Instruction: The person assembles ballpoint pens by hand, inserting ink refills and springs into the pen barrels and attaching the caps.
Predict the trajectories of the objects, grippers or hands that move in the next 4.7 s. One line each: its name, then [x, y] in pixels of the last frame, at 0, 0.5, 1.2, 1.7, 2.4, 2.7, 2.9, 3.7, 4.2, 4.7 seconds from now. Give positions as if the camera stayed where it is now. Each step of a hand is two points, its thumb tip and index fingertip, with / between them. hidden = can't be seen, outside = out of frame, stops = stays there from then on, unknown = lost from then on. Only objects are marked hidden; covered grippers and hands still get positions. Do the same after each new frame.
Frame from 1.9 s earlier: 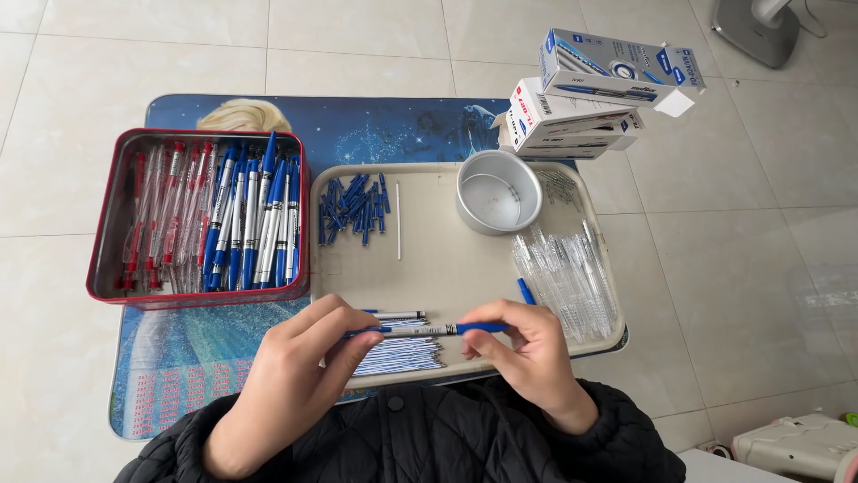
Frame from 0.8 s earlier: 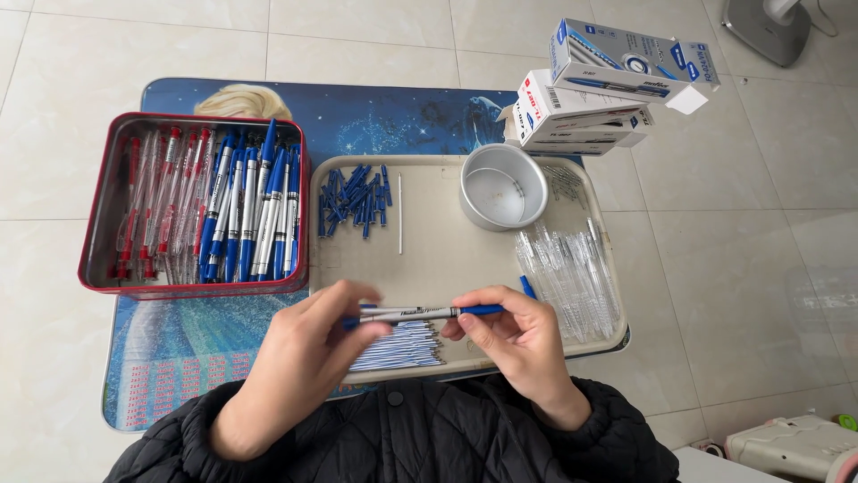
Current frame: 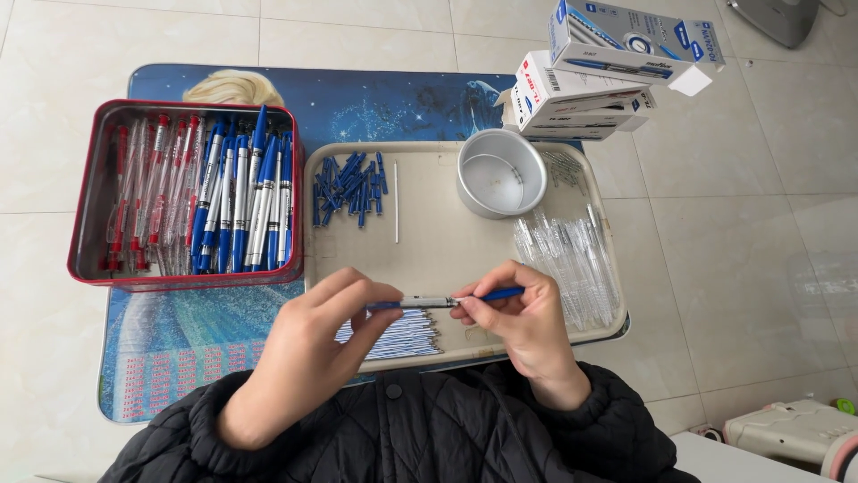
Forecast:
white pen barrel with blue clip: [406, 302] [382, 282] [364, 275] stops
blue pen grip section: [493, 295] [536, 281] [545, 285] [560, 286] [587, 227] [531, 172] [542, 169] [527, 287] stops
thin white ink refill: hidden [475, 278] [465, 282] [397, 192] [403, 199] stops
left hand: [396, 314]/[397, 304] [362, 283]/[372, 280] [398, 293]/[401, 286] [400, 233]/[404, 228] [433, 241]/[408, 218] [402, 217]/[391, 205] [389, 211]/[378, 201] [299, 195]/[301, 196] [262, 220]/[229, 235] [251, 224]/[226, 224]
right hand: [463, 306]/[477, 298] [497, 283]/[513, 281] [504, 286]/[515, 288] [519, 284]/[534, 285] [541, 228]/[553, 217] [517, 180]/[509, 172] [531, 173]/[525, 162] [510, 313]/[512, 262] [501, 311]/[508, 261] [487, 288]/[480, 264]

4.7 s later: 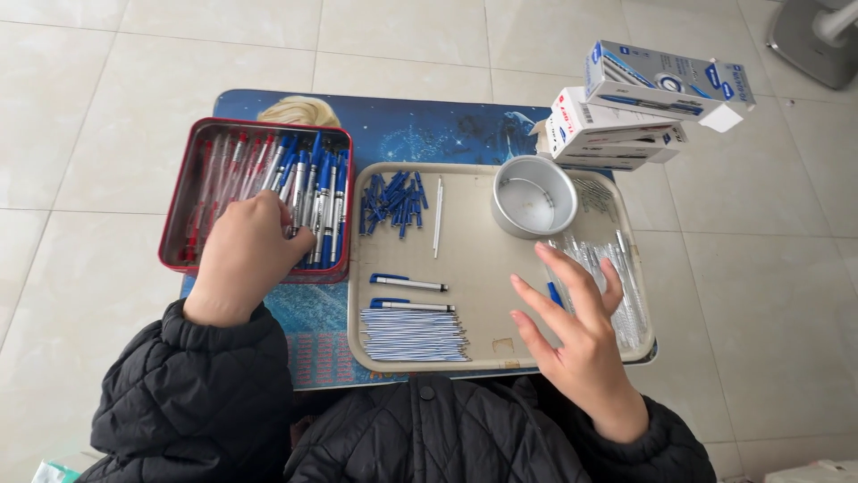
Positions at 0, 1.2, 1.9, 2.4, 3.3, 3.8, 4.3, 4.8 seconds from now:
white pen barrel with blue clip: hidden [466, 313] [458, 301] [465, 301] [457, 298] [455, 300] [448, 298] [430, 284]
blue pen grip section: hidden [494, 325] [515, 308] [519, 309] [513, 303] [512, 307] [506, 308] [595, 298]
left hand: [303, 234]/[281, 233] [431, 307]/[430, 306] [428, 305]/[434, 293] [430, 306]/[436, 292] [427, 300]/[437, 291] [426, 299]/[436, 290] [414, 285]/[422, 288] [391, 276]/[398, 276]
right hand: [518, 307]/[512, 284] [484, 331]/[480, 317] [489, 328]/[494, 290] [502, 311]/[492, 302] [492, 311]/[486, 291] [488, 319]/[482, 282] [483, 318]/[481, 298] [558, 293]/[564, 287]

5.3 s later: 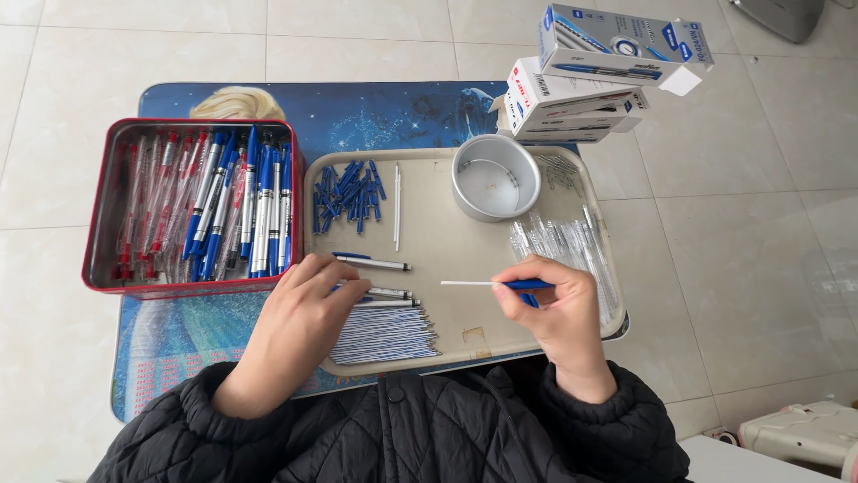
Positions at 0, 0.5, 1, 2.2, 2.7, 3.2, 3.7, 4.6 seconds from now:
blue pen grip section: [528, 299] [528, 299] [528, 299] [528, 299] [528, 299] [528, 299] [491, 316] [500, 305]
blue pen grip section: [528, 284] [543, 294] [573, 293] [547, 261] [550, 280] [509, 291] stops
thin white ink refill: [472, 283] [450, 294] [417, 204] [402, 204] stops
left hand: [343, 294]/[363, 285] [395, 297]/[398, 292] [406, 245]/[413, 253] [405, 234]/[387, 232] [408, 227]/[382, 237] [322, 210]/[297, 233] [280, 219]/[246, 236] [382, 328]/[397, 314]
right hand: [494, 286]/[494, 289] [496, 297]/[495, 298] [514, 289]/[520, 284] [550, 273]/[552, 253] [545, 296]/[548, 288] [556, 290]/[560, 287] [468, 319]/[472, 305] [459, 331]/[442, 323]

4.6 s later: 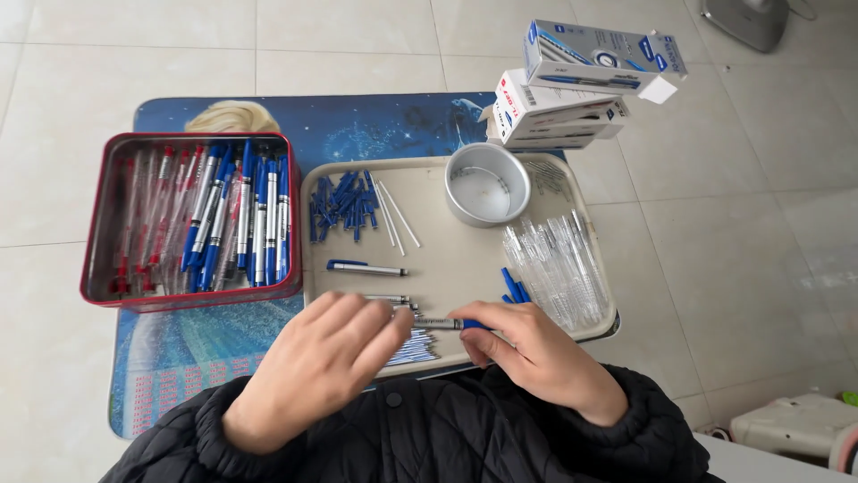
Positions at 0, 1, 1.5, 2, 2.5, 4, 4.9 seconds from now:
white pen barrel with blue clip: [424, 323] [419, 347] [445, 360] [443, 358] [411, 325] [413, 320] [389, 319]
blue pen grip section: [473, 323] [460, 342] [461, 335] [461, 327] [462, 319] [468, 313] [479, 317]
left hand: [390, 333]/[404, 318] [412, 362]/[387, 368] [423, 370]/[427, 349] [441, 370]/[414, 379] [407, 327]/[384, 338] [413, 330]/[404, 315] [364, 310]/[359, 316]
right hand: [465, 334]/[447, 326] [460, 343]/[461, 343] [452, 360]/[486, 381] [467, 356]/[483, 350] [444, 332]/[445, 311] [452, 320]/[441, 311] [445, 329]/[448, 323]

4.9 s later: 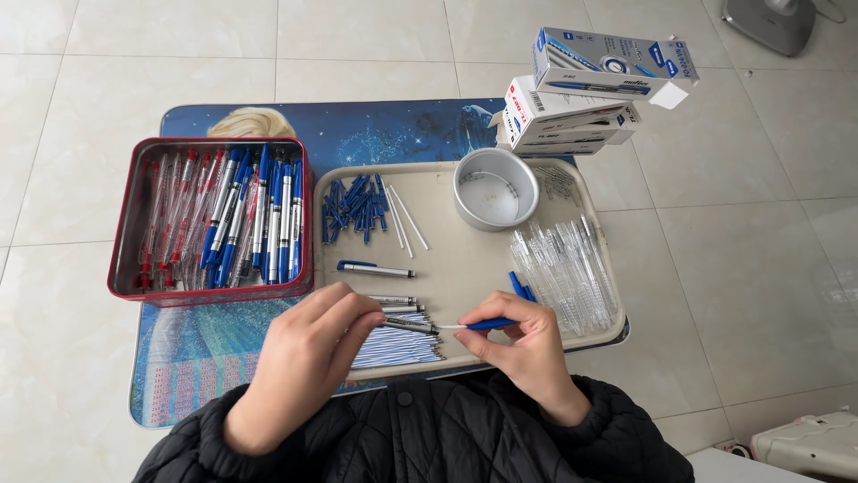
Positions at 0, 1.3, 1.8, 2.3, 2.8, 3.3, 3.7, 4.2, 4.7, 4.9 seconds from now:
white pen barrel with blue clip: [401, 323] [382, 294] stops
blue pen grip section: [491, 323] [514, 306] [521, 303] [540, 292] [508, 180] [535, 214] [552, 290] [557, 284] stops
thin white ink refill: [453, 327] [447, 308] [448, 299] [374, 220] [398, 205] [428, 207] stops
left hand: [377, 314]/[372, 320] [402, 308]/[400, 306] [414, 309]/[417, 262] [369, 236]/[369, 227] [391, 253]/[392, 254] [406, 258]/[396, 237] [388, 273]/[368, 260] [268, 221]/[238, 243] [271, 209]/[266, 217] [259, 197]/[250, 212]
right hand: [456, 335]/[460, 329] [478, 311]/[485, 309] [490, 310]/[496, 311] [510, 300]/[514, 294] [496, 191]/[490, 184] [542, 217]/[523, 197] [545, 292]/[559, 296] [533, 277]/[535, 276] [502, 274]/[503, 277] [505, 277]/[505, 280]

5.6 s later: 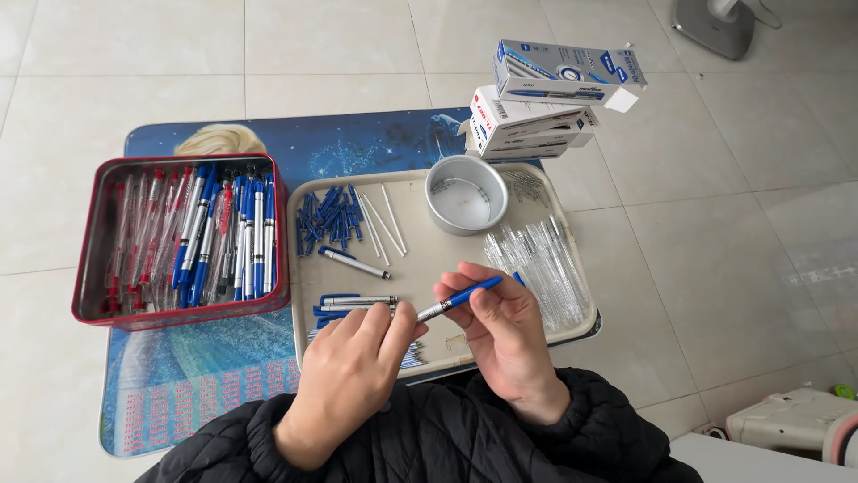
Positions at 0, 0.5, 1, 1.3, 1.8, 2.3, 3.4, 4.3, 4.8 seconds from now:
white pen barrel with blue clip: [354, 262] [354, 262] [354, 262] [354, 262] [354, 262] [354, 262] [354, 262] [362, 279] [328, 279]
white pen barrel with blue clip: [424, 315] [411, 319] [396, 328] [394, 327] [388, 314] [383, 313] [332, 296] [335, 286] [335, 286]
blue pen grip section: [475, 290] [468, 300] [458, 325] [451, 322] [462, 306] [463, 305] [490, 310] [496, 306] [476, 324]
thin white ink refill: hidden hidden hidden hidden hidden hidden [438, 299] [448, 293] [413, 319]
left hand: [424, 326]/[402, 312] [409, 334]/[422, 312] [398, 341]/[395, 318] [394, 336]/[393, 313] [374, 327]/[377, 315] [374, 330]/[366, 322] [314, 301]/[321, 298] [338, 289]/[354, 271] [379, 320]/[385, 314]
right hand: [477, 296]/[465, 270] [463, 311]/[440, 278] [435, 335]/[423, 330] [429, 337]/[421, 318] [441, 316]/[439, 305] [442, 317]/[439, 305] [456, 308]/[456, 305] [467, 302]/[467, 299] [442, 325]/[441, 328]

